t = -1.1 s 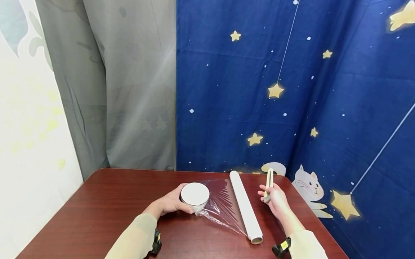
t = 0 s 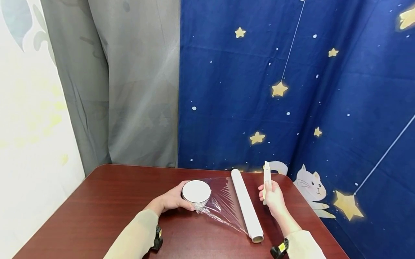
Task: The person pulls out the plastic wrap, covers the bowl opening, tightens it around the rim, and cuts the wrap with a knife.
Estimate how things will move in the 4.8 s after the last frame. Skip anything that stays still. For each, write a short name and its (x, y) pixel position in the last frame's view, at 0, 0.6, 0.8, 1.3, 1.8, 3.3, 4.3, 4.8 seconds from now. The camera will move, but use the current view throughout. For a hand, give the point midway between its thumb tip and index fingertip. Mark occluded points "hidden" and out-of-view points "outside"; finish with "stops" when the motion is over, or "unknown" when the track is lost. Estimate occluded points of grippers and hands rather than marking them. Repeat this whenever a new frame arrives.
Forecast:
pale yellow utility knife: (267, 183) (267, 181) (267, 181) (267, 181) (266, 184) (256, 184) (245, 179) (242, 179)
right hand: (262, 183) (263, 182) (263, 183) (263, 183) (263, 184) (250, 183) (239, 182) (237, 180)

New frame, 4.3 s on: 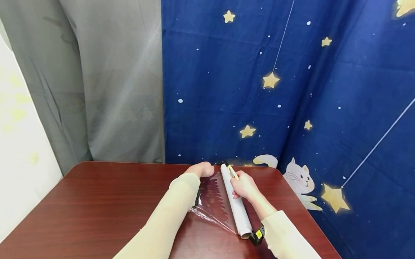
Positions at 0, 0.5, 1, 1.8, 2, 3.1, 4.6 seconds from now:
pale yellow utility knife: (235, 176) (231, 176) (229, 176) (228, 179) (228, 180) (226, 181) (224, 181)
left hand: (209, 169) (207, 178) unknown
right hand: (229, 179) (226, 177) (222, 176) (222, 180) stops

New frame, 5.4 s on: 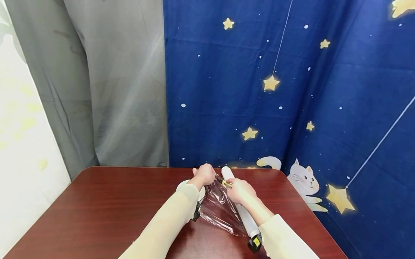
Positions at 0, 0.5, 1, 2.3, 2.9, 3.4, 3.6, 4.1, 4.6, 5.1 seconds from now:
pale yellow utility knife: (228, 185) (227, 184) (230, 186) (238, 200) (243, 212) (249, 225) (251, 230) (255, 237) (254, 230) (250, 222)
left hand: (209, 177) (212, 177) (211, 176) (210, 171) (209, 170) (209, 168) (208, 168) (208, 167) (208, 167) (193, 167)
right hand: (224, 187) (223, 186) (226, 189) (234, 202) (240, 215) (247, 223) (250, 228) (253, 234) (251, 227) (248, 221)

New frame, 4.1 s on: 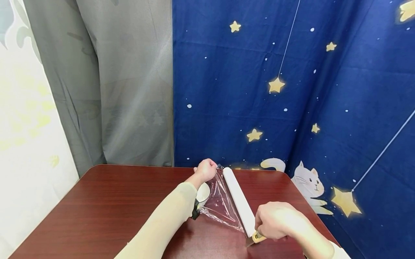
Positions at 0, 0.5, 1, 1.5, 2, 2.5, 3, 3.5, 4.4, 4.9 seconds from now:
pale yellow utility knife: (259, 237) (259, 229) (254, 222) (251, 213) (251, 206) (252, 196) (253, 189) (253, 181) (256, 177) (257, 178)
left hand: (213, 167) (212, 167) (198, 167) (190, 174) (186, 193) (190, 197) stops
right hand: (258, 233) (256, 227) (252, 221) (247, 213) (247, 205) (246, 194) (246, 187) (247, 179) (250, 174) (250, 175)

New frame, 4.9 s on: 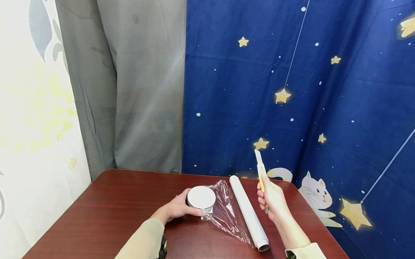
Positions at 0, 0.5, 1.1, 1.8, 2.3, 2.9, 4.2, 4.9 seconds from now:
pale yellow utility knife: (263, 184) (262, 185) (261, 185) (261, 183) (262, 182) (261, 183) (279, 195) (274, 191)
right hand: (257, 181) (256, 182) (255, 182) (254, 181) (254, 180) (253, 182) (275, 199) (269, 191)

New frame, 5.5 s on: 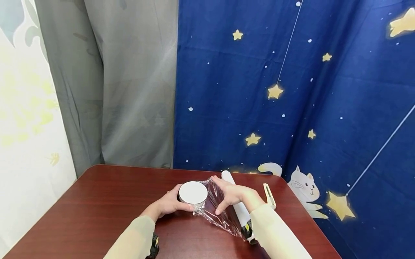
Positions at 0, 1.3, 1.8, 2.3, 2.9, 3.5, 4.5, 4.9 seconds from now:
clear plastic wrap sheet: (216, 205) (206, 204) (204, 205) stops
right hand: (210, 195) (202, 205) (201, 199) (203, 201) (192, 206) (200, 206) (204, 200) (196, 209)

